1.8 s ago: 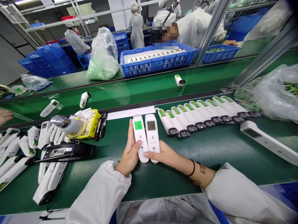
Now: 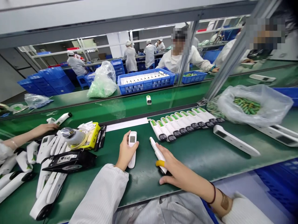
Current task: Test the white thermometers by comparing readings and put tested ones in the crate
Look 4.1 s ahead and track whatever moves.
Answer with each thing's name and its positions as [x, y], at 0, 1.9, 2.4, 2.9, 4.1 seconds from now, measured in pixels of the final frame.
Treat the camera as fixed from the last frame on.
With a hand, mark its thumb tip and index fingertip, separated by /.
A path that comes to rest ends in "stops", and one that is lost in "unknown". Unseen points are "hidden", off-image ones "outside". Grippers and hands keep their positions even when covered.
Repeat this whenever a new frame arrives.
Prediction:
white infrared thermometer: [132, 149] hidden hidden [129, 117] [135, 143]
white infrared thermometer: [158, 155] hidden [241, 180] hidden hidden
white infrared thermometer: [158, 130] [158, 130] [158, 130] [158, 130] [158, 137]

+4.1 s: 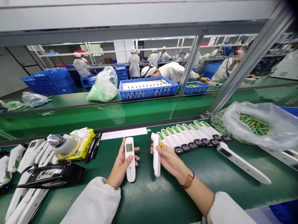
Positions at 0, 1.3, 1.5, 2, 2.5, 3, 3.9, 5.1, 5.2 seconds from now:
white infrared thermometer: [156, 154] [147, 157] [147, 158] [146, 157] [148, 156] [138, 157] [140, 160] [144, 159] [144, 159]
left hand: [133, 153]/[124, 138] [138, 162]/[127, 140] [137, 163]/[126, 141] [137, 163]/[126, 143] [137, 163]/[127, 144] [137, 161]/[116, 142] [138, 164]/[121, 142] [133, 160]/[124, 142] [134, 160]/[125, 142]
right hand: [156, 144]/[155, 144] [143, 159]/[140, 155] [145, 160]/[143, 163] [145, 160]/[144, 164] [145, 159]/[145, 159] [138, 167]/[137, 171] [131, 183]/[137, 185] [133, 179]/[133, 174] [133, 179]/[133, 175]

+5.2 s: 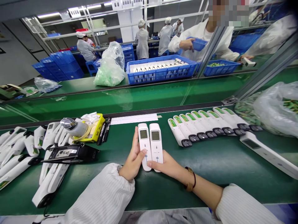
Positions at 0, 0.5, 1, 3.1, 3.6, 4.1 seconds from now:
white infrared thermometer: [156, 146] [156, 147] [155, 147] [218, 187] outside [244, 213]
right hand: [145, 164]/[145, 160] [145, 163]/[144, 159] [146, 163]/[144, 158] [244, 213]/[217, 183] outside [260, 207]/[267, 208]

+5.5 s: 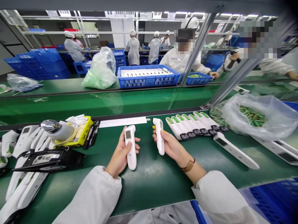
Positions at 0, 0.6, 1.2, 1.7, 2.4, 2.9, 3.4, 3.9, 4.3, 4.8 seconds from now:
white infrared thermometer: [159, 136] [157, 144] [151, 143] [150, 145] [148, 143] [141, 147] [141, 146] [144, 148] stops
left hand: [133, 139]/[129, 129] [138, 142]/[130, 131] [141, 149]/[129, 129] [140, 150]/[128, 129] [137, 147]/[124, 129] [141, 148]/[121, 129] [141, 148]/[122, 130] [144, 151]/[125, 130] [143, 151]/[125, 130] [136, 148]/[126, 129]
right hand: [159, 131]/[156, 130] [153, 136]/[151, 141] [147, 147]/[144, 142] [150, 147]/[146, 148] [148, 148]/[144, 148] [139, 159]/[140, 164] [136, 161]/[138, 163] [134, 166]/[135, 165] [135, 166]/[135, 164] [137, 163]/[136, 161]

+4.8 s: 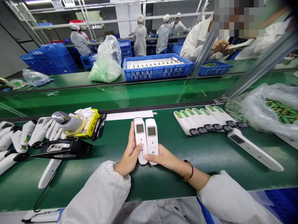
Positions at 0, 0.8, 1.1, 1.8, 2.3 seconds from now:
white infrared thermometer: [141, 141] [141, 141] [141, 139] [138, 147] [160, 133]
white infrared thermometer: [152, 141] [152, 142] [153, 138] [175, 150] [168, 141]
left hand: [142, 142]/[132, 122] [141, 141]/[132, 123] [141, 139]/[132, 122] [140, 135]/[136, 125] [168, 133]/[160, 129]
right hand: [144, 157]/[142, 155] [143, 156]/[146, 159] [147, 149]/[148, 149] [180, 143]/[178, 148] [170, 152]/[171, 147]

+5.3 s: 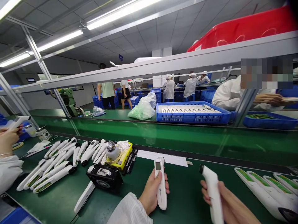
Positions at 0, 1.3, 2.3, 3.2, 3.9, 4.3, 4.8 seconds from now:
white infrared thermometer: [161, 183] [175, 193] [177, 196] [175, 194] [170, 191] [170, 193] [172, 195]
white infrared thermometer: hidden [197, 200] [195, 203] [193, 198] [182, 196] [183, 198] [185, 202]
left hand: [162, 169]/[164, 168] [184, 194]/[165, 164] [186, 200]/[166, 167] [182, 197]/[165, 166] [185, 197]/[159, 165] [185, 198]/[161, 166] [189, 202]/[163, 167]

